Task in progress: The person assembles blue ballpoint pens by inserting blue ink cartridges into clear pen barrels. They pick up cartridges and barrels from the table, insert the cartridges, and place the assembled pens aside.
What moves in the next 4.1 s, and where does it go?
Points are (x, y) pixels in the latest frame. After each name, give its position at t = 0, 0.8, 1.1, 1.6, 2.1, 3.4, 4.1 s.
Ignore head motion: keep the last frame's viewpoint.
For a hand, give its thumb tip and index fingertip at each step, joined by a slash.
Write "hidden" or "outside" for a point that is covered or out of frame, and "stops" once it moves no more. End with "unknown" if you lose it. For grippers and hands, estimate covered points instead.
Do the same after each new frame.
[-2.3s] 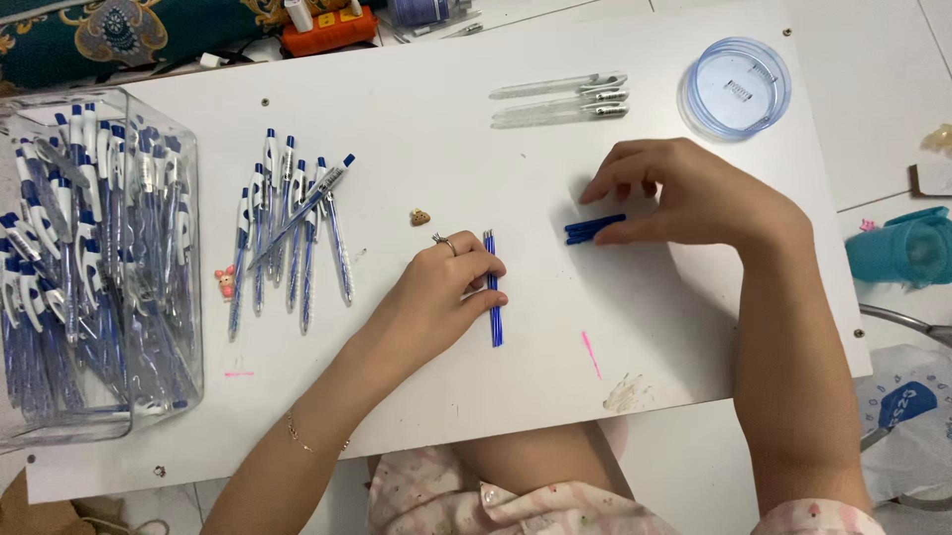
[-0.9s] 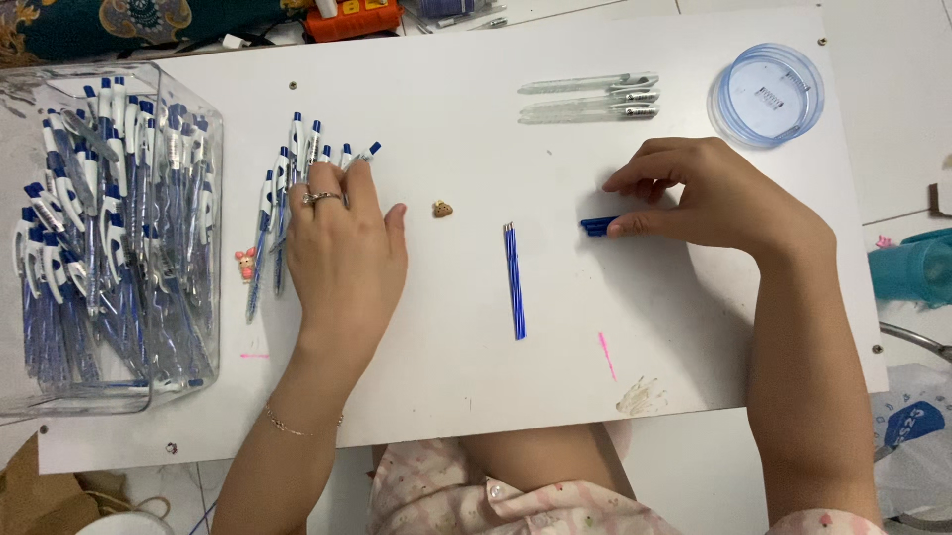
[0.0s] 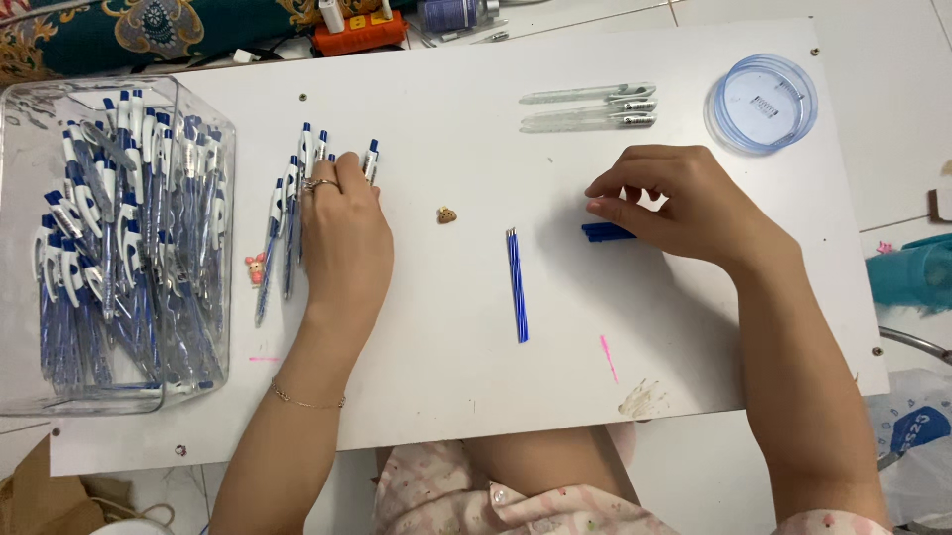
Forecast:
clear pen barrel with white clip: hidden (499, 252) (498, 268) (490, 259) (494, 265) (481, 268) (735, 128)
short dark blue pen plunger: hidden (539, 228) (567, 220) (612, 176) (603, 212) (612, 221) (612, 221)
left hand: (361, 196)/(354, 174) (504, 252)/(529, 231) (505, 265)/(542, 228) (496, 255)/(531, 228) (500, 261)/(534, 236) (468, 215)/(474, 195) (517, 264)/(540, 275)
right hand: (598, 204)/(593, 202) (545, 212)/(540, 220) (595, 186)/(588, 194) (622, 171)/(618, 170) (624, 212)/(609, 215) (515, 296)/(492, 282) (773, 106)/(712, 130)

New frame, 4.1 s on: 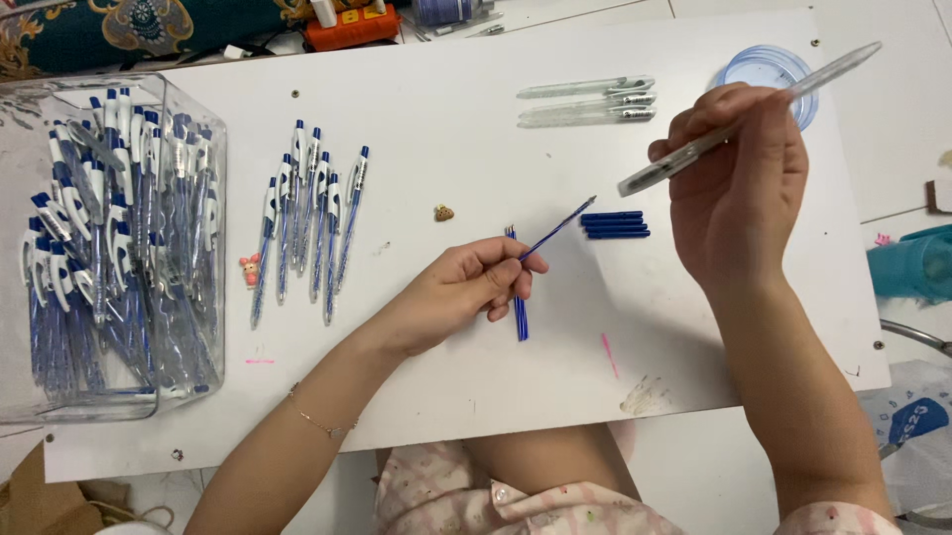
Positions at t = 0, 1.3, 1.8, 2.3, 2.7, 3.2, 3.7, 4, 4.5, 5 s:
clear pen barrel with white clip: (748, 119) (580, 148) (580, 135) (580, 131) (591, 130) stops
clear pen barrel with white clip: (351, 217) (351, 217) (351, 217) (351, 217) (356, 193) (421, 208) (496, 246) (505, 261) (497, 258) (499, 267)
thin blue ink cartridge: (547, 236) (501, 265) (501, 264) (509, 281) stops
left hand: (517, 261)/(541, 272) (509, 297)/(486, 314) (529, 300)/(496, 312) (484, 255)/(463, 264) (338, 234)/(339, 214) (418, 217)/(406, 213) (499, 254)/(497, 258) (498, 261)/(503, 255) (507, 258)/(513, 243) (503, 256)/(537, 237)
right hand: (781, 95)/(717, 121) (601, 148)/(587, 139) (596, 125)/(590, 124) (598, 126)/(592, 121) (668, 87)/(650, 77) (568, 174)/(559, 165) (554, 215)/(556, 221) (550, 230)/(557, 233) (548, 211)/(558, 231) (585, 210)/(581, 204)

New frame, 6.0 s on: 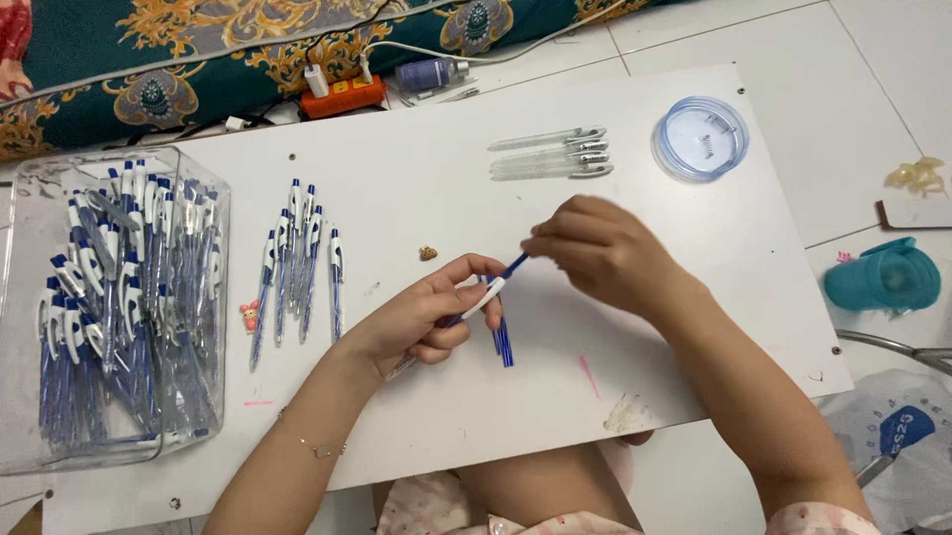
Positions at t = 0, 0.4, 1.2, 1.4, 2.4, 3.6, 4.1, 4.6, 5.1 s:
clear pen barrel with white clip: (449, 322) (447, 314) (454, 317) (500, 281) (639, 162) (545, 207) (550, 190) stops
clear pen barrel with white clip: (336, 288) (336, 288) (336, 288) (336, 288) (336, 288) (336, 288) (336, 288) (336, 288) (322, 256)
short dark blue pen plunger: (515, 265) (577, 230) (577, 247) stops
thin blue ink cartridge: hidden hidden hidden hidden (513, 259) (471, 292) (484, 280) (486, 303) (486, 303)
left hand: (480, 287)/(501, 279) (477, 280)/(498, 272) (451, 251)/(461, 241) (458, 258)/(473, 248) (492, 288)/(514, 290) (508, 327)/(478, 329) (517, 327)/(507, 310) (444, 271)/(426, 261) (330, 293)/(319, 269)
right hand: (537, 244)/(531, 250) (596, 234)/(576, 227) (601, 246)/(571, 238) (594, 241)/(565, 224) (641, 157)/(599, 165) (562, 211)/(559, 201) (569, 187)/(564, 184) (575, 172)/(568, 166) (608, 186)/(599, 176)

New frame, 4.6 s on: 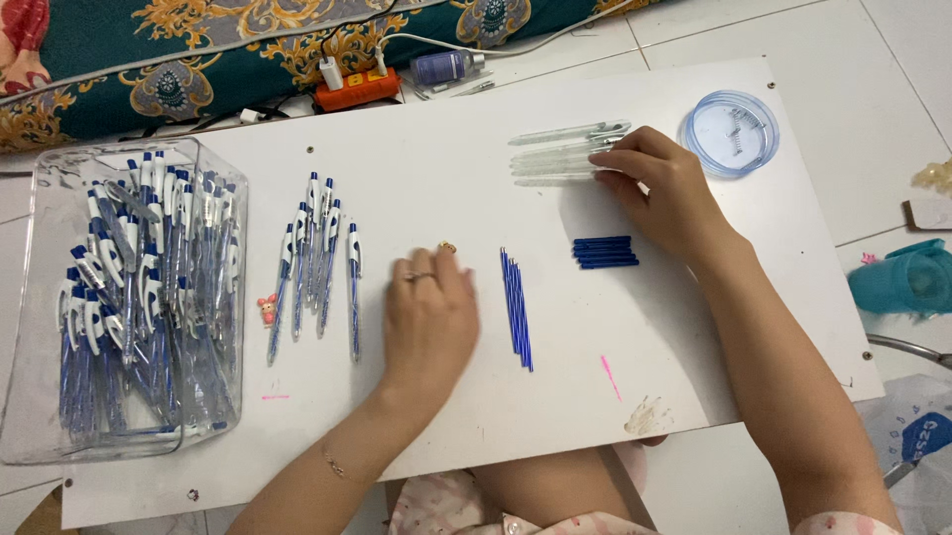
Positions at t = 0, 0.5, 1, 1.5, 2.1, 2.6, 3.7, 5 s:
clear pen barrel with white clip: (354, 291) (342, 250) (481, 262) (500, 276) (509, 283) (509, 302) (503, 276) (493, 254)
left hand: (464, 267)/(446, 256) (347, 288)/(336, 263) (464, 268)/(483, 235) (484, 279)/(511, 250) (502, 278)/(530, 251) (522, 294)/(544, 269) (505, 288)/(517, 277) (482, 258)/(502, 242)
right hand: (601, 167)/(593, 160) (634, 182)/(625, 171) (537, 246)/(533, 234) (537, 242)/(533, 248) (546, 248)/(547, 252) (548, 250)/(554, 262) (564, 222)/(561, 235) (574, 207)/(562, 214)

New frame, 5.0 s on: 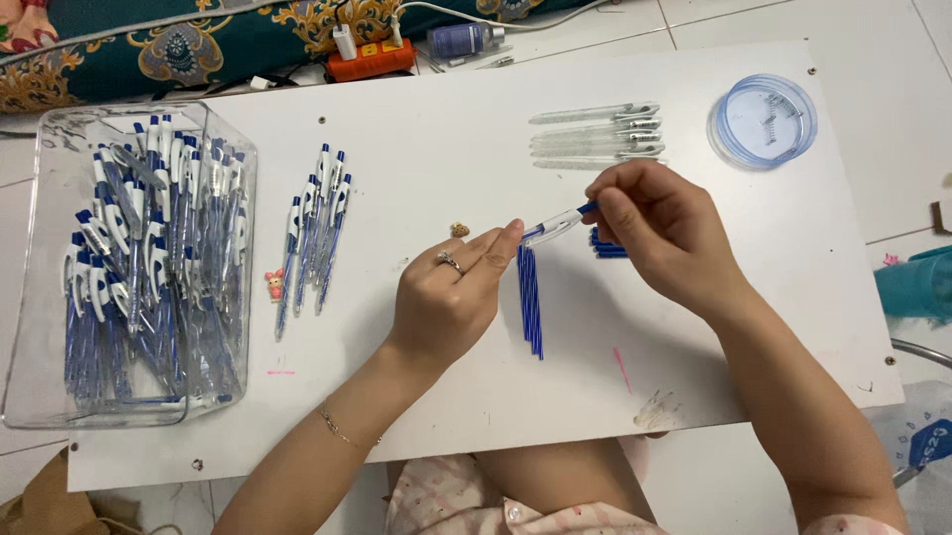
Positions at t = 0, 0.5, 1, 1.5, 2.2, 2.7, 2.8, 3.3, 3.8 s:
clear pen barrel with white clip: (521, 239) (524, 241) (508, 231) (510, 235) (509, 237) (492, 235) (481, 231) (440, 200) (471, 260)
short dark blue pen plunger: (588, 208) (585, 218) (627, 185) (617, 220) stops
thin blue ink cartridge: hidden hidden hidden hidden hidden hidden hidden (569, 185) (548, 223)
left hand: (502, 242)/(524, 226) (498, 239)/(528, 228) (467, 225)/(506, 216) (470, 232)/(512, 225) (470, 237)/(514, 226) (497, 228)/(509, 231) (500, 226)/(505, 225) (426, 189)/(442, 185) (504, 242)/(507, 236)
right hand: (602, 193)/(589, 199) (594, 203)/(595, 213) (660, 169)/(652, 178) (645, 217)/(626, 220) (649, 219)/(625, 225) (560, 250)/(538, 243) (562, 252)/(542, 242) (640, 182)/(632, 183) (602, 214)/(604, 212)

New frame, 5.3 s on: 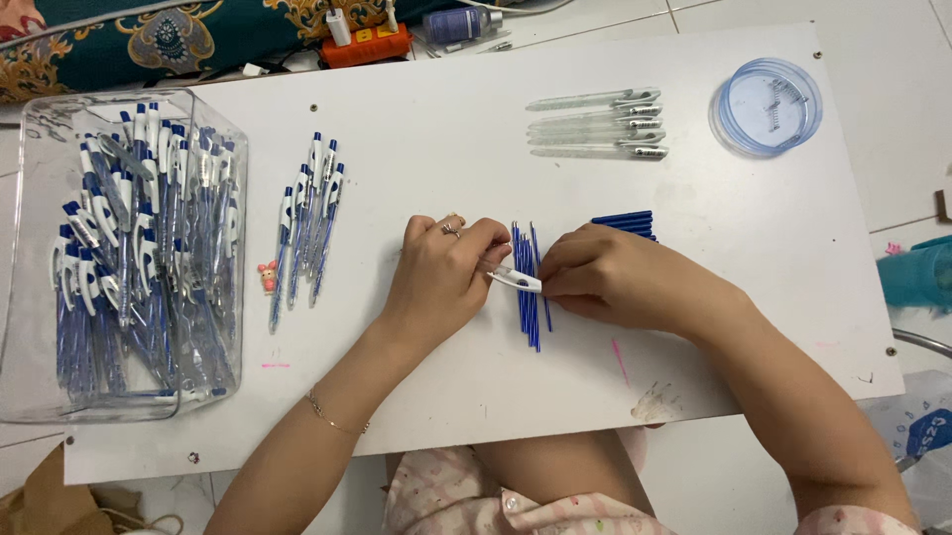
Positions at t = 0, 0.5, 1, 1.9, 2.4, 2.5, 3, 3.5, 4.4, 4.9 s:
clear pen barrel with white clip: (483, 269) (494, 279) (503, 246) (599, 166) stops
clear pen barrel with white clip: (326, 235) (326, 235) (326, 235) (326, 235) (331, 194) (332, 193) (396, 205) (463, 242) (495, 249) (483, 234)
short dark blue pen plunger: hidden hidden hidden hidden hidden hidden (425, 157) (544, 223) (550, 239) (562, 211)
left hand: (503, 247)/(503, 246) (523, 252)/(518, 248) (490, 253)/(512, 243) (479, 224)/(490, 210) (367, 207)/(343, 190) (342, 211)/(343, 183) (396, 206)/(403, 186) (500, 227)/(518, 219) (508, 245)/(537, 231) (491, 230)/(530, 217)
right hand: (554, 299)/(540, 298) (551, 251)/(537, 237) (779, 104)/(779, 96) (650, 159)/(650, 156) (647, 165)/(638, 162) (644, 165)/(641, 163) (629, 158)/(631, 153) (558, 218)/(549, 221) (553, 240)/(552, 225) (595, 185)/(585, 193)

